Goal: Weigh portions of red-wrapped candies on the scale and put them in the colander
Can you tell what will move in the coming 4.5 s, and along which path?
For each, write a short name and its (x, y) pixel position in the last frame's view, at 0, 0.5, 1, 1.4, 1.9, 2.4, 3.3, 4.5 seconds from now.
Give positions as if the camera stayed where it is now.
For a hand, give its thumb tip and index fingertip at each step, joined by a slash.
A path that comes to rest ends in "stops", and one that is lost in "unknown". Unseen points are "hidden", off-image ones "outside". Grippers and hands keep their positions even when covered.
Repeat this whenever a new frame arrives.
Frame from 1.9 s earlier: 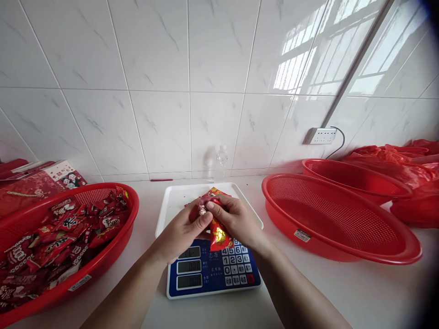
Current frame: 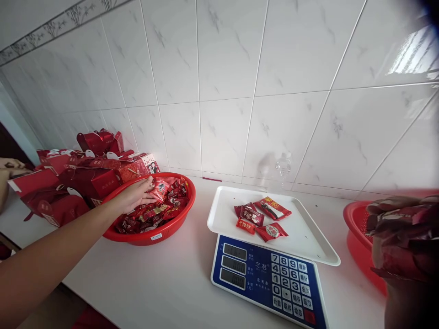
large red and gold snack packet: hidden (429, 251) outside outside (360, 235) (245, 196) (191, 176) (194, 181)
maroon candy packet with white lettering: (250, 216) (250, 216) (250, 216) (250, 216) (250, 216) (250, 216) (250, 216) (249, 205)
left hand: (157, 180)/(159, 185) (160, 206)/(163, 198) (267, 218)/(262, 203) (298, 238)/(288, 213) (316, 208)/(301, 169) (244, 187)/(239, 169) (183, 169)/(184, 154) (185, 174)/(175, 149)

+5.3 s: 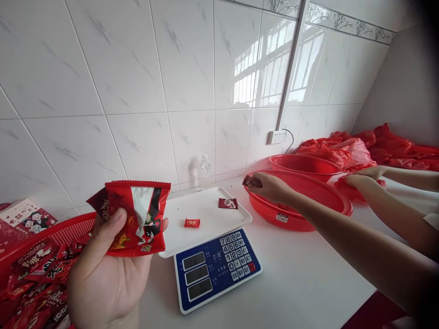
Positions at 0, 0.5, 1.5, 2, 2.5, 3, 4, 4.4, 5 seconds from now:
large red and gold snack packet: (137, 218) (142, 218) (145, 214) (180, 211) (190, 216) (197, 198) (200, 203) stops
dark maroon candy packet: (99, 203) (108, 202) (118, 198) (162, 195) (178, 205) (180, 209) (192, 212) (211, 202) (196, 208)
dark red candy packet with white print: hidden hidden hidden hidden hidden (184, 215) (196, 226) (188, 210) (190, 218)
left hand: (122, 213)/(107, 190) (130, 212)/(119, 190) (138, 205)/(134, 187) (179, 201)/(174, 189) (194, 206)/(190, 196) (180, 197)/(181, 199) (202, 212)/(182, 192) (189, 209)/(183, 197) (194, 212)/(196, 213)
right hand: (250, 186)/(254, 185) (236, 201)/(231, 195) (196, 228)/(194, 225) (270, 184)/(267, 180) (201, 207)/(204, 210) (207, 189)/(211, 195) (199, 206)/(196, 207) (213, 191)/(213, 194) (209, 218)/(199, 215)

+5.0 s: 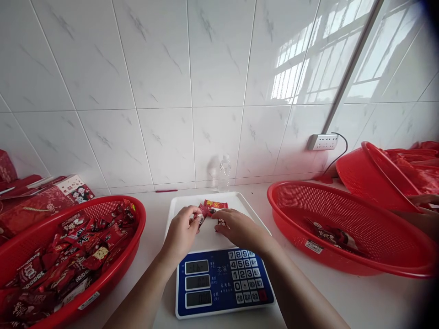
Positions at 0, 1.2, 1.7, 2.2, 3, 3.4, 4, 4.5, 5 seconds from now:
dark maroon candy packet: (207, 211) (201, 222) (201, 222) (201, 222) (201, 222) (201, 222) (201, 222) hidden hidden
dark red candy packet with white print: (199, 220) (224, 229) stops
small red candy with biscuit picture: hidden hidden hidden hidden (84, 227) (168, 196) (195, 198) (207, 228) (207, 229)
maroon snack packet with pale picture: hidden hidden hidden hidden (65, 248) (170, 220) (228, 195) (231, 194) (226, 206)
right hand: (219, 225)/(209, 219) (218, 223)/(213, 216) (219, 229)/(212, 216) (224, 228)/(215, 213) (226, 228)/(215, 212) (196, 238)/(201, 195) (220, 201)/(223, 184) (226, 200)/(225, 187) (232, 212)/(222, 200)

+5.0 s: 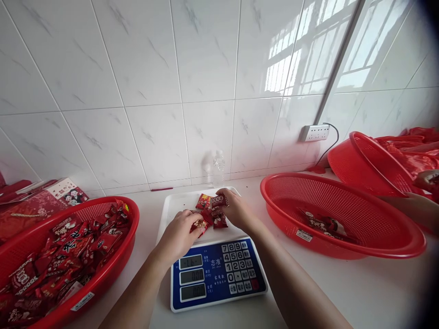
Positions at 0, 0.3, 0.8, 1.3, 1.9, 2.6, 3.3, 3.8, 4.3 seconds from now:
left hand: (203, 226)/(207, 222) (204, 226)/(207, 225) (204, 225)/(205, 223) (191, 213)/(195, 212) (193, 210)/(195, 194) (195, 217)/(196, 220) (210, 224)/(209, 217) (193, 229)/(193, 219) unknown
right hand: (224, 207)/(215, 196) (217, 209)/(214, 204) (221, 217)/(219, 218) (206, 212)/(199, 210) (203, 211)/(189, 203) (216, 220)/(210, 218) (201, 217)/(209, 231) (201, 215)/(212, 235) (261, 174)/(257, 187)

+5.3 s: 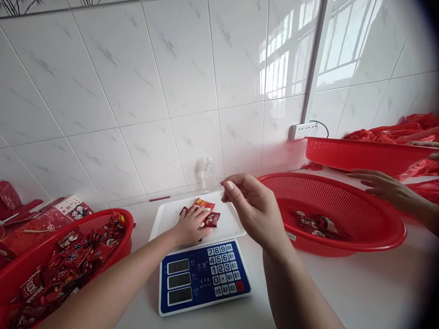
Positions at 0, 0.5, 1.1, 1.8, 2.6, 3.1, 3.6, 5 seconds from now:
left hand: (212, 228)/(210, 210) (221, 219)/(212, 206) (180, 212)/(183, 202) (110, 244)/(115, 235) (139, 279)/(145, 270) (142, 278)/(148, 270) (139, 278)/(144, 269) (143, 278)/(149, 271)
right hand: (224, 184)/(223, 190) (218, 188)/(217, 193) (215, 190)/(215, 194) (188, 243)/(182, 236) (198, 220)/(191, 215) (221, 181)/(223, 178) unknown

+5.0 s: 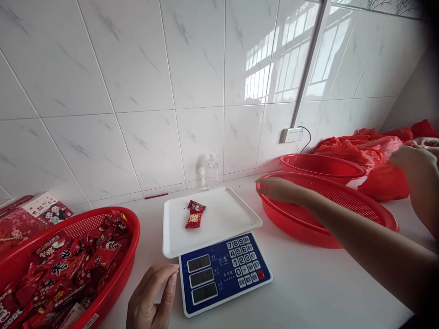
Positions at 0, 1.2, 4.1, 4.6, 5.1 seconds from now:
handful of red candies: hidden hidden (72, 224) (198, 195) (207, 203)
left hand: (172, 279)/(179, 270) (175, 277)/(183, 271) (98, 226)/(89, 217) (211, 190)/(203, 190) (219, 204)/(210, 196)

